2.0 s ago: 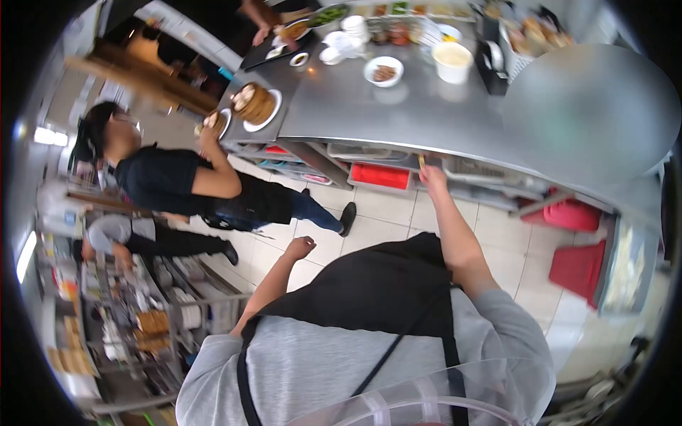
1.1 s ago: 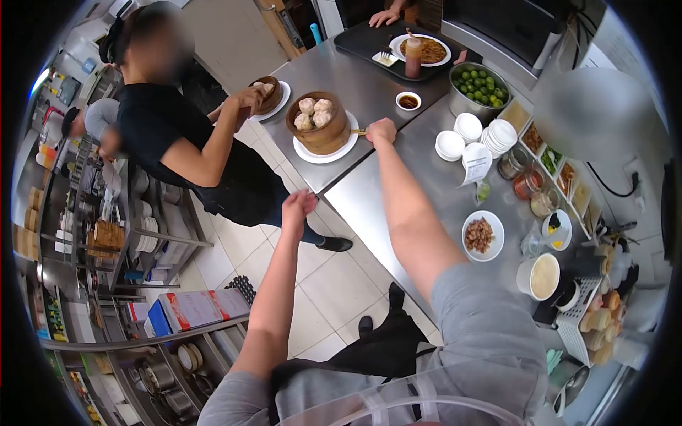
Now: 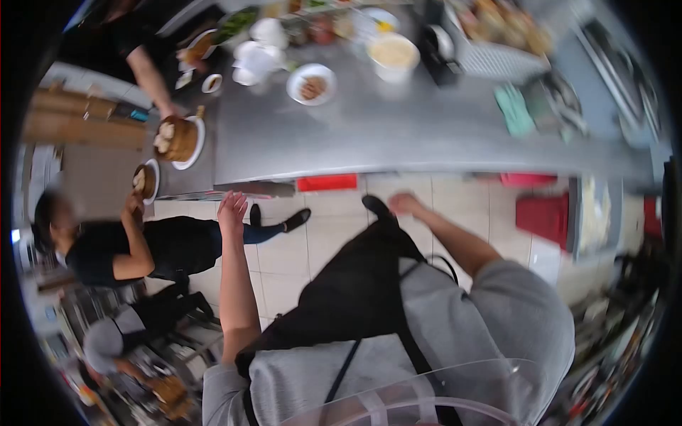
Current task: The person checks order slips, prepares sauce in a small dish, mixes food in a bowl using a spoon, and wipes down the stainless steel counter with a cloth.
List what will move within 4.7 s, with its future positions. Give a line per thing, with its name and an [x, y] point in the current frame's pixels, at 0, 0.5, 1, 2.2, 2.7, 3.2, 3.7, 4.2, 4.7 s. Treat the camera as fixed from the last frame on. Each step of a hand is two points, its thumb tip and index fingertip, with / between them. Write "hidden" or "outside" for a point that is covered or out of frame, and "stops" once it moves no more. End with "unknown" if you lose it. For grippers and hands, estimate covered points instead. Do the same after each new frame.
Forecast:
small wooden utensil: hidden hidden hidden [189, 118] [177, 136] stops
left hand: [230, 195]/[232, 190] [279, 248]/[278, 243] [272, 263]/[271, 257] [198, 116]/[204, 118] [181, 137]/[183, 135] [176, 136]/[183, 135] [273, 63]/[282, 69] outside unknown
right hand: [387, 208]/[385, 208] [431, 176]/[427, 169] [409, 163]/[407, 156] [411, 124]/[406, 113] [428, 124]/[422, 117] [429, 124]/[423, 117] [428, 122]/[426, 115] [509, 37]/[511, 19] unknown

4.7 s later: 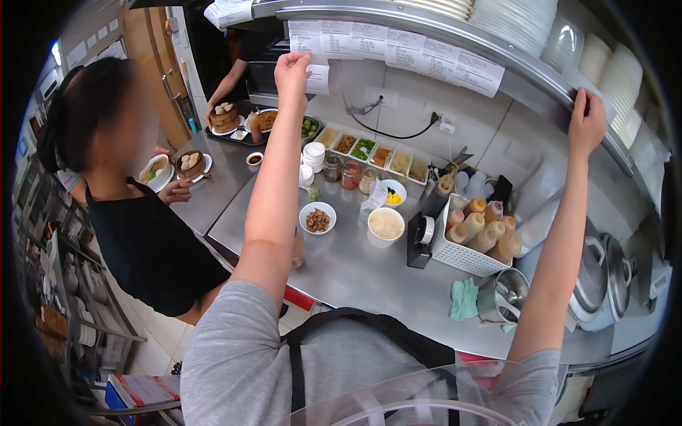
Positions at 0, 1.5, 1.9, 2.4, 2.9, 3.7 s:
white printed order slip: [307, 40] outside [239, 5] hidden hidden hidden
long white order slip: [318, 70] [318, 70] [318, 70] [318, 70] [300, 68] [306, 59]
left hand: [309, 55]/[304, 54] outside outside [291, 73]/[283, 64] [282, 95]/[282, 88] [275, 56]/[272, 55]

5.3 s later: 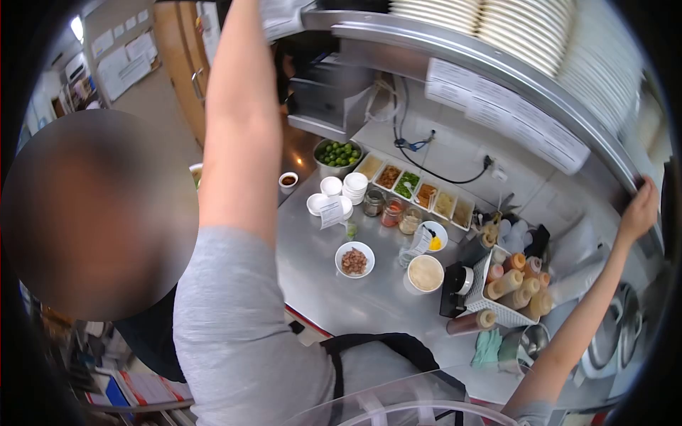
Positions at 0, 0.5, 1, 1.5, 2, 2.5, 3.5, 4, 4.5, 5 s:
white printed order slip: [450, 83] [450, 83] [450, 83] [450, 83] [411, 84] [404, 73] [404, 73] hidden hidden hidden
white printed order slip: [490, 104] [490, 104] [490, 104] [490, 104] [490, 104] [490, 104] [415, 87] hidden hidden hidden

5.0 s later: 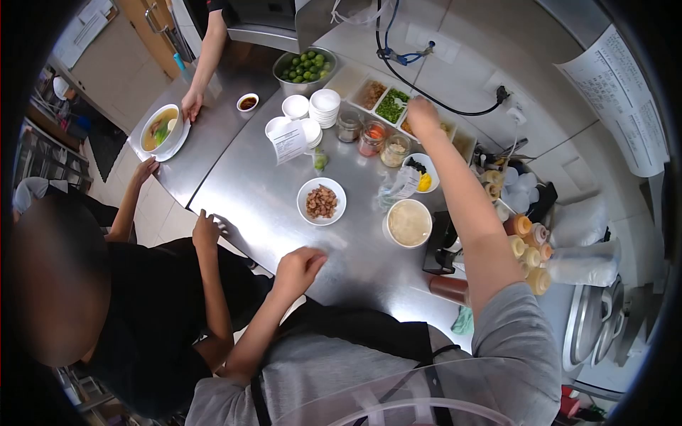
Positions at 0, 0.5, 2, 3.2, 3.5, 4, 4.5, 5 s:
small white plastic spoon: [402, 103] [404, 112] [216, 81] [378, 87] [373, 90] [372, 100] [377, 103] [387, 100]
left hand: [325, 260]/[323, 257] [268, 321]/[267, 321] [213, 229]/[216, 217] [228, 232]/[226, 219] [230, 225]/[230, 214] stops
right hand: [413, 112]/[413, 111] [411, 116]/[410, 113] [223, 79]/[223, 79] [384, 88]/[383, 84] [378, 96]/[378, 95] [379, 99]/[377, 96] [388, 104]/[383, 102] [396, 103]/[393, 100]

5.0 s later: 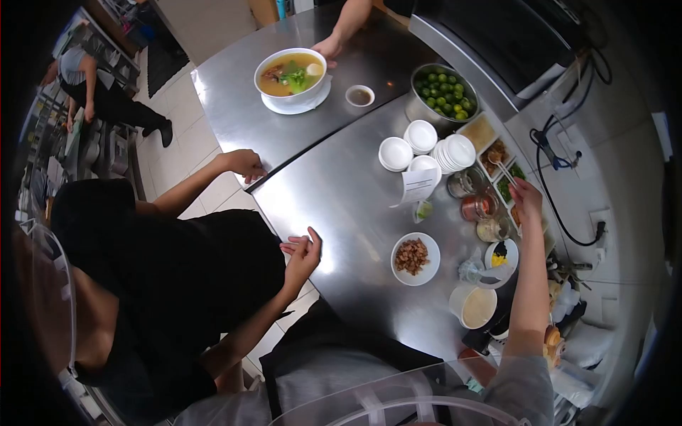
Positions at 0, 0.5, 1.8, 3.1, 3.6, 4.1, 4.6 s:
left hand: [302, 239]/[305, 228] [304, 239]/[307, 229] [305, 241]/[309, 232] [305, 240]/[308, 229] [298, 244]/[305, 232] [296, 247]/[303, 234] [296, 284]/[307, 283]
right hand: [517, 184]/[514, 178] [523, 181]/[518, 175] [524, 178]/[522, 170] [364, 88]/[363, 87] [362, 87]/[364, 86] [357, 95]/[367, 77] [350, 108]/[357, 73]

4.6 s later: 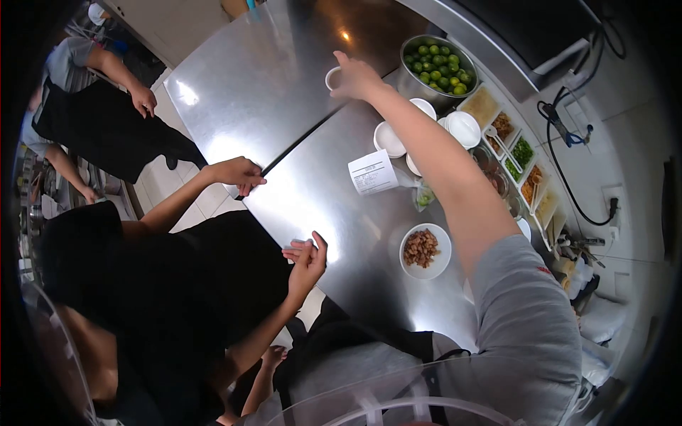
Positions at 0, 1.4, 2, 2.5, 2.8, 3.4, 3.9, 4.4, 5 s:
small white dish of dark sauce: [337, 79] [486, 401] [497, 404] [499, 404] [498, 405] [495, 401] [498, 397] [494, 395] [489, 394]
left hand: [303, 291]/[315, 287] [499, 394]/[505, 394] [511, 397]/[513, 401] [514, 396]/[515, 402] [513, 398]/[515, 403] [509, 392]/[512, 398] [513, 389]/[515, 394] [508, 387]/[511, 391] [502, 390]/[509, 385]
right hand: [336, 94]/[339, 55] [530, 419]/[550, 406] [509, 401]/[516, 398] outside outside outside outside outside [512, 415]/[532, 406]

